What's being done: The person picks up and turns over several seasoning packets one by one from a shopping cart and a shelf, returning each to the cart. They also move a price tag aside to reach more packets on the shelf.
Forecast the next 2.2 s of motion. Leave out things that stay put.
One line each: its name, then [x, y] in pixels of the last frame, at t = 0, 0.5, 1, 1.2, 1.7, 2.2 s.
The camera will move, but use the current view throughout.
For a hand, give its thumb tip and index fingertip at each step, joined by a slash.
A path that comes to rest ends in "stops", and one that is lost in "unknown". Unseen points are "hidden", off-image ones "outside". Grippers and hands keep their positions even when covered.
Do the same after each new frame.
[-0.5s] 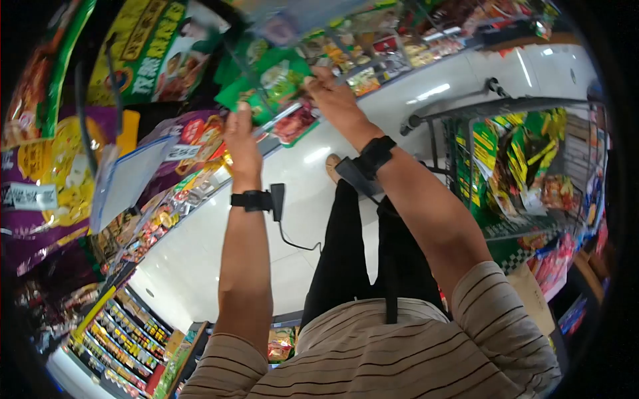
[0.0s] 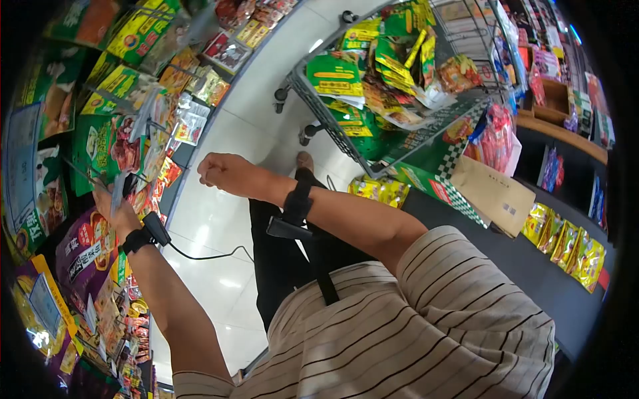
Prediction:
green seasoning packet with a food picture: [108, 150] [120, 143] stops
left hand: [112, 180]/[101, 176] [206, 207]/[204, 200] [273, 213]/[264, 206] [284, 221]/[274, 214] [279, 229]/[274, 223] [280, 228]/[276, 223]
right hand: [204, 175]/[202, 177] [311, 179]/[302, 186] [393, 122]/[387, 122] [378, 136]/[373, 136] [371, 147]/[361, 142] [369, 104]/[363, 106]

